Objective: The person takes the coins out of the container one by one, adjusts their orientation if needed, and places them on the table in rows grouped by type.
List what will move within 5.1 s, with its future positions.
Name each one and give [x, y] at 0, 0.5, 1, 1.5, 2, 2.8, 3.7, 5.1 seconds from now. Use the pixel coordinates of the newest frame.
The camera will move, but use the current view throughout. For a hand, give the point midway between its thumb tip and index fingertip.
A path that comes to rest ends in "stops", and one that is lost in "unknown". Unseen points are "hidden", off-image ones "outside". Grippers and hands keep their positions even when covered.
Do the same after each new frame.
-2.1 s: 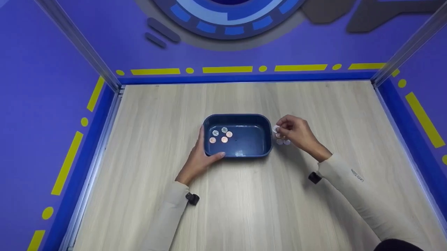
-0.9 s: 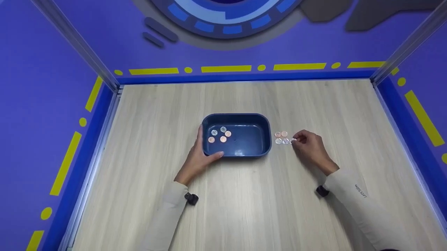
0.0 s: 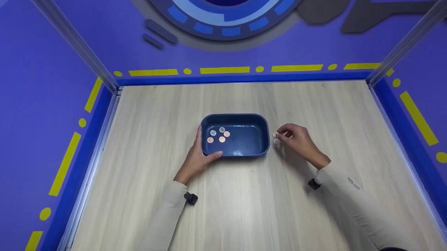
copper coin: [226, 134] [226, 134] [226, 134] [226, 134] [226, 134] [227, 135] hidden [263, 129]
right hand: [279, 137] [262, 133] [251, 132] [239, 130] [232, 137] [230, 138] [228, 140] [265, 131]

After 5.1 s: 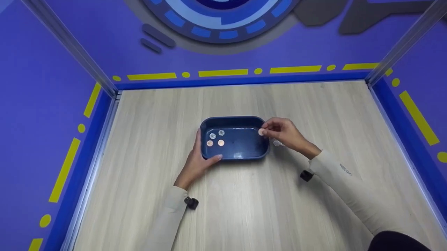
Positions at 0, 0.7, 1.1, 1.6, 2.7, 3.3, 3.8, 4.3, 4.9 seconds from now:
copper coin: [262, 132] [289, 136] [289, 135] [289, 136] hidden hidden hidden hidden hidden
right hand: [264, 134] [290, 137] [292, 137] [292, 138] [268, 132] [244, 134] [237, 139] [229, 141] [226, 143]

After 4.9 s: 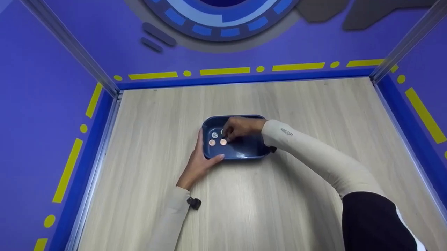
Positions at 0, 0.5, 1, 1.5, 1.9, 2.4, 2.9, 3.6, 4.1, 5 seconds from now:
copper coin: [223, 142] [223, 142] [224, 141] [232, 138] [239, 135] [256, 127] [277, 127] [298, 136] stops
right hand: [228, 142] [226, 144] [226, 145] [232, 141] [239, 137] [256, 131] [277, 129] [300, 138] [301, 137] [301, 133]

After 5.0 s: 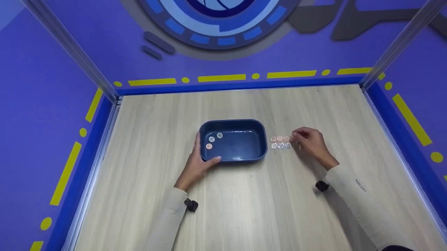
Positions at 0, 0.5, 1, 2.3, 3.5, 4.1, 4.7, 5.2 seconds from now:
silver coin: [219, 135] [219, 135] [219, 135] [219, 135] [218, 135] hidden hidden [232, 140]
right hand: [295, 137] [279, 135] [262, 133] [233, 138] [222, 141] [225, 142] [230, 146] [233, 142]

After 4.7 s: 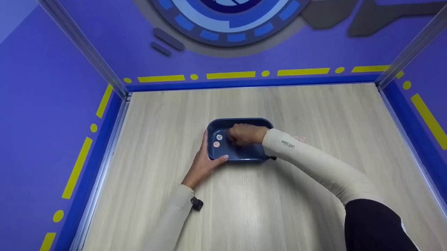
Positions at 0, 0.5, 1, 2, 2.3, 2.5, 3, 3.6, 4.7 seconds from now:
silver coin: hidden [240, 139] [250, 145] [282, 144] [294, 144] [301, 144] [303, 146] stops
right hand: [238, 145] [241, 141] [252, 147] [284, 145] [295, 146] [302, 147] [306, 148] [307, 147] [309, 146]

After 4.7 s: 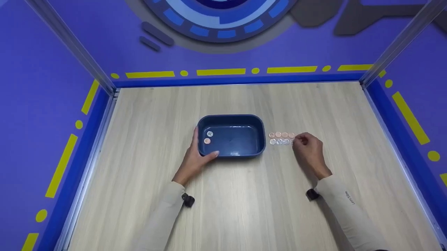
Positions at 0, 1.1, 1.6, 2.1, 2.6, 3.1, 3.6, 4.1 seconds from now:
right hand: [297, 142] [254, 119] [238, 124] [227, 130] [219, 137] [217, 137] [213, 138] [212, 137]

